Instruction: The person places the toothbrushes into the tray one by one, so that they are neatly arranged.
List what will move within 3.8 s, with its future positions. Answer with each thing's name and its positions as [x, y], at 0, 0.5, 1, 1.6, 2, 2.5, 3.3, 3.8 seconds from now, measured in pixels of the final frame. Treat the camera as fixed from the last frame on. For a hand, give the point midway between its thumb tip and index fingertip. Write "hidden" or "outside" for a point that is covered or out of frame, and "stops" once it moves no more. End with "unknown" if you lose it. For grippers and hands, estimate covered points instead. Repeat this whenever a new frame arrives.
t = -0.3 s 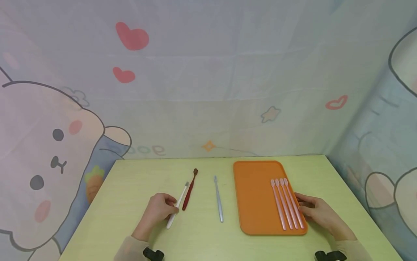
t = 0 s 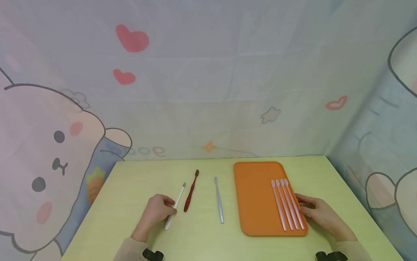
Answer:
white toothbrush: [176, 206] [175, 206] [175, 207] [175, 206] [175, 206] [174, 204] [191, 196] [217, 195]
left hand: [176, 203] [176, 203] [176, 203] [175, 203] [175, 203] [175, 201] [192, 194] [216, 193]

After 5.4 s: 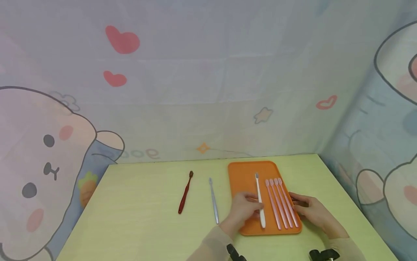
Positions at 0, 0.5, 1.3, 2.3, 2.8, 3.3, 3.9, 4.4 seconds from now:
left hand: [256, 197] [260, 197] [262, 200] [262, 202] [262, 201] [260, 199] [257, 196] [244, 190]

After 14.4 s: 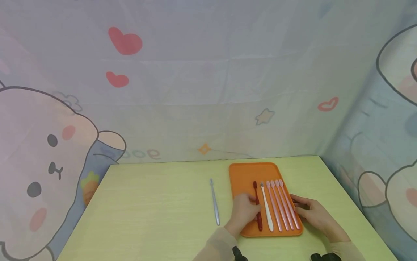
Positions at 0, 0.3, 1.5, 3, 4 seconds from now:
left hand: [254, 199] [255, 200] [252, 195] [227, 187] [208, 191]

